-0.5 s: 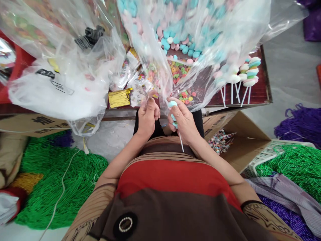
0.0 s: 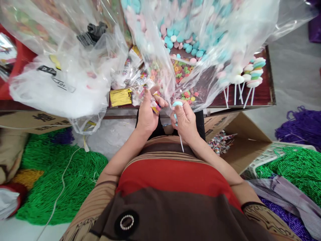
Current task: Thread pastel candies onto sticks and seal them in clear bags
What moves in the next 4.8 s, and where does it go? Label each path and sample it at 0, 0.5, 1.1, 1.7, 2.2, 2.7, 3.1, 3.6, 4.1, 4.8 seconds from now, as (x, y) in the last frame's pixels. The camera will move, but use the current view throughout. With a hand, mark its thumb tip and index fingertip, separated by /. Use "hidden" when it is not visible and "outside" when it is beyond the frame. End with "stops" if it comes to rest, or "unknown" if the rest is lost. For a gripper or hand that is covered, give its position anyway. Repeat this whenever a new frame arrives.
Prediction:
blue and orange candy skewer: (178, 114) (188, 109) (196, 106) (195, 104) (183, 114) (184, 106) (191, 105) stops
small clear printed candy bag: (148, 97) (154, 97) (160, 102) (160, 103) (152, 91) (151, 94) (154, 95) stops
left hand: (145, 85)/(161, 86) (159, 86)/(172, 86) (169, 96)/(163, 97) (173, 100)/(168, 101) (144, 81)/(152, 95) (143, 83)/(152, 97) (147, 79)/(151, 97) (147, 79)/(152, 97) (151, 82)/(155, 98) (156, 84)/(155, 99)
right hand: (176, 102)/(173, 106) (177, 106)/(179, 107) (183, 99)/(184, 108) (180, 99)/(183, 106) (174, 126)/(174, 113) (192, 119)/(189, 101) (204, 115)/(202, 97) (204, 115)/(205, 94) (205, 118)/(204, 99) (203, 115)/(201, 99)

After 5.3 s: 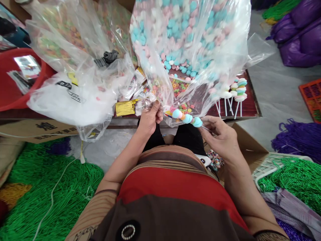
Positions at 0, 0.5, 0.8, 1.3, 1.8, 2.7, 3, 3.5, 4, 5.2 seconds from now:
blue and orange candy skewer: (188, 118) (186, 116) (192, 114) (187, 116) (180, 117) (173, 95) (168, 100) (178, 91) (186, 85) (164, 98)
small clear printed candy bag: (157, 108) (158, 107) (156, 105) (158, 106) (160, 107) (169, 78) (163, 81) (176, 83) (187, 77) (164, 92)
left hand: (161, 96)/(158, 110) (157, 95)/(155, 107) (153, 92)/(154, 107) (156, 92)/(157, 107) (165, 99)/(165, 103) (188, 113)/(185, 110) (169, 82)/(169, 89) (189, 108)/(188, 109) (191, 109)/(181, 118) (172, 110)/(174, 116)
right hand: (199, 126)/(198, 119) (201, 125)/(198, 124) (201, 124)/(200, 126) (200, 126)/(197, 125) (193, 125)/(189, 129) (184, 122)/(176, 123) (179, 124)/(174, 123) (187, 118)/(179, 128) (187, 123)/(180, 122) (175, 122)/(174, 123)

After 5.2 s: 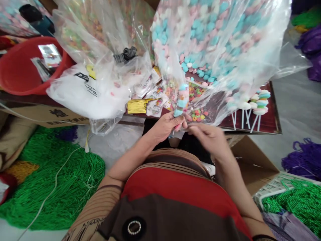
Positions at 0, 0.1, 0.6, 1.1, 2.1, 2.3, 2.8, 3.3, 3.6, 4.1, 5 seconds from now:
blue and orange candy skewer: (181, 102) (187, 108) (192, 107) (148, 87) (155, 87) (160, 88) (167, 91) (181, 100) (181, 100) (178, 92) (182, 93)
small clear printed candy bag: (182, 96) (189, 102) (195, 105) (148, 83) (155, 83) (160, 84) (168, 87) (184, 96) (184, 96) (181, 88) (184, 89)
gold twist tie: hidden hidden hidden (157, 98) (156, 102) (158, 103) (159, 102) (171, 111) (172, 113) (172, 103) (178, 104)
left hand: (189, 115)/(188, 121) (193, 125)/(190, 132) (186, 121)/(183, 127) (150, 100)/(150, 107) (159, 101)/(155, 106) (159, 103)/(159, 108) (163, 104)/(159, 112) (172, 114)/(166, 124) (174, 112)/(169, 123) unknown
right hand: (188, 127)/(186, 128) (204, 121)/(199, 108) (181, 113)/(186, 109) (158, 96)/(156, 98) (164, 104)/(163, 108) (168, 105)/(166, 109) (170, 108)/(169, 112) (169, 114)/(168, 111) (176, 113)/(170, 117) (178, 105)/(177, 112) (180, 104)/(181, 112)

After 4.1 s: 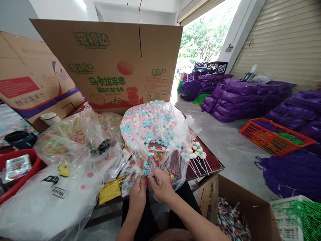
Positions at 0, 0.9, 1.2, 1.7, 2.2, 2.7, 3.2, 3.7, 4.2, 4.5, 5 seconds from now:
blue and orange candy skewer: (147, 165) (150, 166) (155, 166) (156, 166) (157, 167) (161, 171) (152, 178) (153, 184) (164, 185) (189, 193) outside
small clear printed candy bag: (148, 161) (150, 163) (156, 164) (157, 163) (158, 165) (163, 169) (154, 176) (153, 185) (163, 187) (185, 195) outside
gold twist tie: (145, 176) (149, 177) (150, 180) (150, 181) (150, 181) (152, 182) hidden hidden hidden hidden hidden
right hand: (150, 177)/(151, 183) (149, 177)/(154, 182) (148, 180)/(158, 186) (147, 182)/(156, 188) (146, 181)/(154, 186) (149, 182)/(157, 187) (150, 176)/(157, 180) (152, 183)/(155, 186) (163, 185)/(167, 185) (192, 187)/(191, 184) (237, 202)/(240, 208)

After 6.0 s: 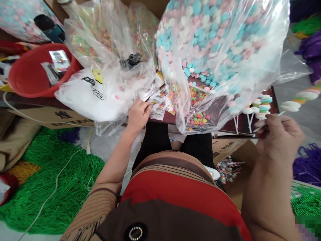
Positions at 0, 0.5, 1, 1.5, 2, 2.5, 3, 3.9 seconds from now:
pink and white candy skewer: (302, 98) (222, 93) (202, 99) (206, 101) (205, 103) (206, 103) (214, 90) (221, 97)
small clear printed candy bag: hidden hidden hidden hidden hidden (163, 93) (175, 107) (184, 115)
left hand: (150, 105)/(152, 105) (160, 96)/(157, 99) (154, 95)/(159, 95) (157, 94)/(159, 93) (157, 94)/(159, 92) (161, 90)/(163, 92) (188, 112)/(192, 113) (190, 115)/(178, 122)
right hand: (265, 114)/(268, 120) (210, 118)/(210, 121) (197, 121)/(194, 125) (199, 123)/(195, 126) (202, 122)/(198, 123) (205, 122)/(204, 124) (207, 107)/(205, 114) (204, 118)/(204, 121)

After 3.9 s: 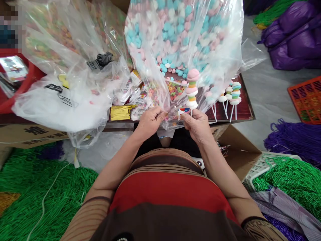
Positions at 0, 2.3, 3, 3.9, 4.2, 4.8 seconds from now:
pink and white candy skewer: (192, 90) (195, 100) (190, 118) (191, 121) (190, 121) (194, 119)
small clear printed candy bag: (163, 112) (153, 108) (154, 111) (156, 113) (156, 113) (159, 111)
left hand: (168, 112)/(159, 120) (146, 98)/(148, 115) (153, 105)/(150, 115) (155, 106)/(152, 116) (156, 105)/(152, 115) (157, 105)/(154, 117)
right hand: (180, 113)/(183, 115) (201, 118)/(194, 125) (207, 127)/(202, 125) (208, 129)/(205, 130) (206, 130)/(203, 129) (205, 128)/(204, 129)

